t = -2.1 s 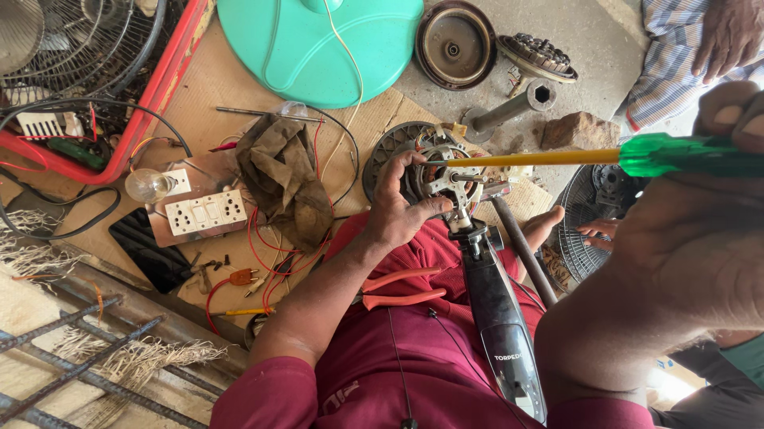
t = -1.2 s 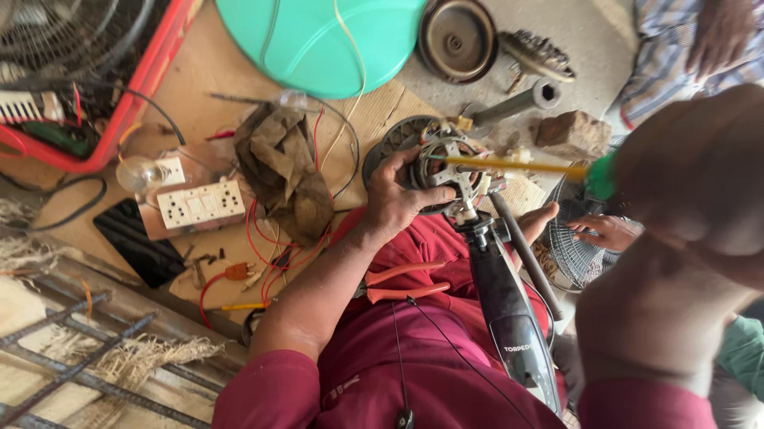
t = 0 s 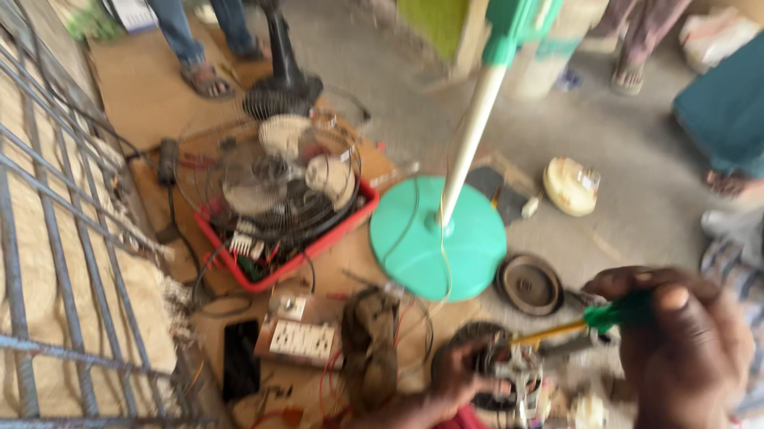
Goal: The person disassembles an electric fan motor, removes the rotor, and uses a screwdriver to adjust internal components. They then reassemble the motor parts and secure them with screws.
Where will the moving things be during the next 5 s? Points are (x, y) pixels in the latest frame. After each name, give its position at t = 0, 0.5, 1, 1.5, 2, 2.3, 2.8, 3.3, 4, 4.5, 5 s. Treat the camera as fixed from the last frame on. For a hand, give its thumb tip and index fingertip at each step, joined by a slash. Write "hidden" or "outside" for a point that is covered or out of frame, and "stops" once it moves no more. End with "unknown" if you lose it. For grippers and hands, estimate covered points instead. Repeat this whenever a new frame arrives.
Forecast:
screwdriver with green handle and yellow shaft: (578, 325) (589, 316) (588, 333) (579, 339) (596, 354) (601, 350) (582, 353) (568, 356) (589, 337) (643, 366) (560, 321)
left hand: (507, 390)/(505, 347) (507, 384)/(505, 344) (504, 388)/(499, 347) (504, 388)/(499, 348) (538, 392)/(532, 332) (575, 358)/(588, 347) (574, 374)/(550, 348) (575, 366)/(563, 339) (530, 347)/(533, 314) (522, 343)/(547, 331) (534, 341)/(515, 321)
right hand: (672, 302)/(651, 297) (686, 296)/(655, 284) (667, 297)/(640, 297) (670, 325)/(633, 326) (627, 360)/(618, 334) (628, 374)/(633, 333) (604, 369)/(609, 329) (588, 337)/(596, 303) (643, 329)/(624, 318) (724, 329)/(641, 347) (630, 299)/(592, 299)

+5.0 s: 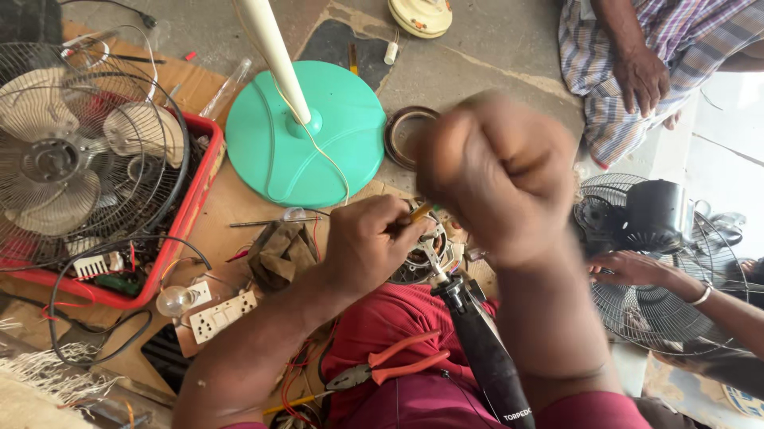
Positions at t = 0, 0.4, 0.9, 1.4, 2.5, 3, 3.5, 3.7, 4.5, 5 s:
screwdriver with green handle and yellow shaft: (426, 209) (431, 201) (419, 196) (427, 182) (347, 199) (337, 206) (357, 206) (365, 208) (382, 210) (400, 216)
left hand: (431, 223)/(403, 213) (418, 222)/(423, 216) (413, 221)/(387, 211) (400, 210)/(397, 205) (362, 233)/(362, 224) (361, 217)/(361, 215) (374, 227)/(376, 219) (383, 221)/(380, 213) (381, 233)/(382, 210) (383, 223)/(366, 213)
right hand: (446, 181)/(417, 192) (463, 242)/(418, 198) (409, 214)/(408, 194) (392, 212)/(410, 182) (381, 221)/(384, 194) (362, 235)/(367, 201) (388, 238)/(381, 210) (380, 233)/(392, 205) (381, 226)/(382, 208) (370, 236)/(377, 215)

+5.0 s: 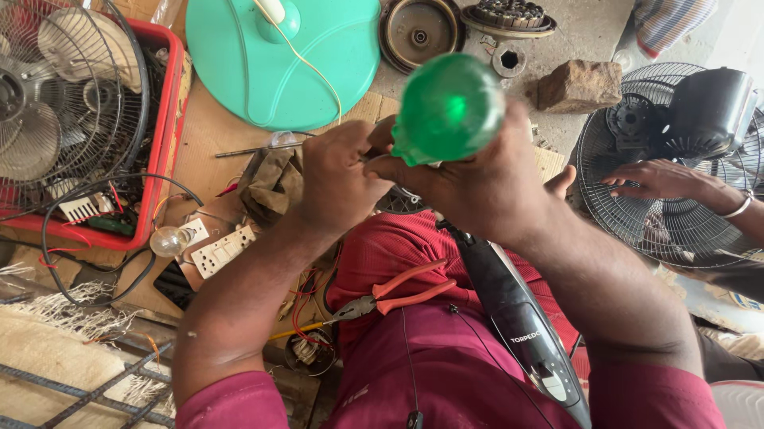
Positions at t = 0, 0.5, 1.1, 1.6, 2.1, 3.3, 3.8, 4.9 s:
screwdriver with green handle and yellow shaft: (418, 143) (429, 121) (446, 137) (477, 116) (459, 124) hidden hidden hidden
left hand: (397, 151)/(375, 140) (400, 152)/(397, 127) (404, 165)/(408, 137) (404, 161)/(410, 130) (407, 189)/(397, 152) (409, 183)/(408, 155) (400, 193)/(389, 154) (331, 127)/(325, 91)
right hand: (380, 173)/(387, 146) (394, 165)/(391, 136) (406, 164)/(379, 117) (495, 104)/(491, 9) (503, 112)/outside (476, 109)/(450, 126) (398, 180)/(398, 168) (463, 173)/(454, 41)

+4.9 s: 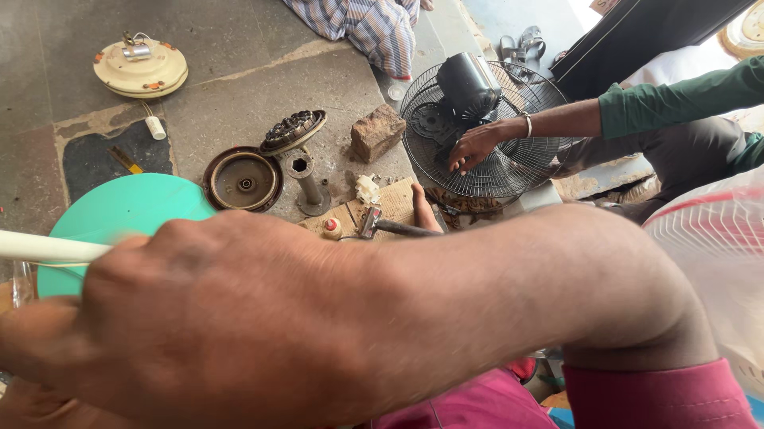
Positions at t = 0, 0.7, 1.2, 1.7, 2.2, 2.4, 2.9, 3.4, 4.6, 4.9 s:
screwdriver with green handle and yellow shaft: hidden (88, 341) (181, 308) (234, 294) (238, 262) (209, 253) (391, 150) (474, 146) (336, 216) (336, 211)
left hand: (168, 338)/(145, 318) (197, 303)/(188, 278) (219, 305)/(186, 307) (248, 310)/(227, 302) (259, 317)/(250, 299) (260, 317)/(254, 299) (257, 321)/(251, 319) (249, 352)/(248, 346) (324, 274)/(324, 266) (322, 272)/(323, 262)
right hand: (55, 399)/(23, 329) (90, 385)/outside (191, 349)/(142, 311) (203, 340)/(170, 329) (235, 302)/(200, 277) (213, 313)/(179, 286) (392, 193)/(377, 182) (423, 193)/(406, 187) (318, 222)/(312, 199) (313, 219)/(312, 208)

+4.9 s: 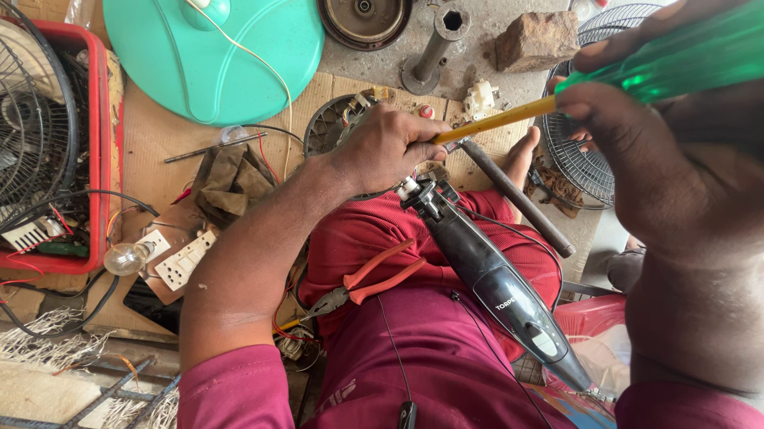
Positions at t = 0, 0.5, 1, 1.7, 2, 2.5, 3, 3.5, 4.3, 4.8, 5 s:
screwdriver with green handle and yellow shaft: (552, 105) (568, 117) (527, 99) (517, 62) (526, 80) (517, 119) (503, 103) (497, 89) (464, 102) (478, 112) (472, 105)
left hand: (444, 153)/(450, 143) (446, 156)/(435, 148) (440, 152)/(430, 136) (439, 151)/(433, 125) (454, 149)/(461, 93) (497, 143)/(504, 114) (458, 144)/(460, 125) (448, 140)/(458, 110) (447, 147)/(443, 104) (440, 145)/(449, 116) (445, 146)/(441, 125)
right hand: (584, 99)/(595, 83) (634, 73)/(614, 55) (645, 18)/(581, 30) (668, 19)/outside (619, 2)/(605, 1) (583, 153)/(600, 40) (497, 133)/(523, 66) (474, 125)/(484, 83) (447, 134)/(459, 87) (441, 141)/(452, 105) (453, 148)/(463, 94)

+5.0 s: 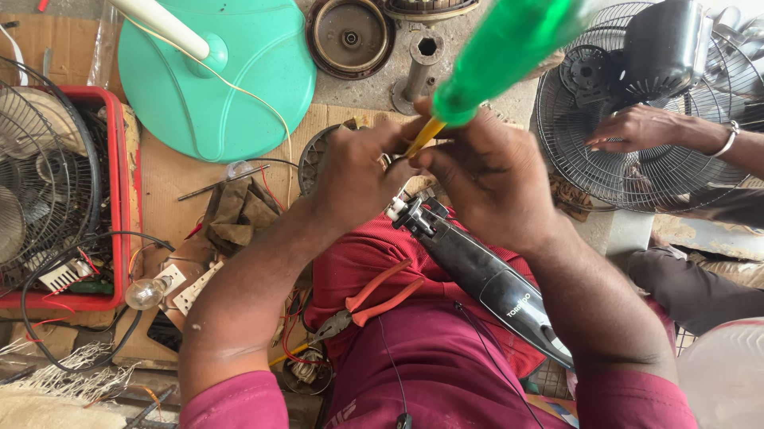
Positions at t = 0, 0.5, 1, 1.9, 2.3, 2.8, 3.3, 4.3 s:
screwdriver with green handle and yellow shaft: (437, 122) (489, 114) (560, 125) (466, 191) (467, 194) stops
left hand: (421, 162)/(415, 142) (406, 170)/(420, 150) (396, 147)/(391, 171) (387, 169)/(383, 149) (387, 155)/(386, 161) (384, 157)/(383, 155) (398, 150)/(394, 149) (398, 178)/(394, 174)
right hand: (419, 166)/(420, 115) (440, 162)/(442, 124) (552, 174)/(551, 160) (478, 218)/(483, 208) (477, 219)/(481, 211) (477, 222)/(484, 213) stops

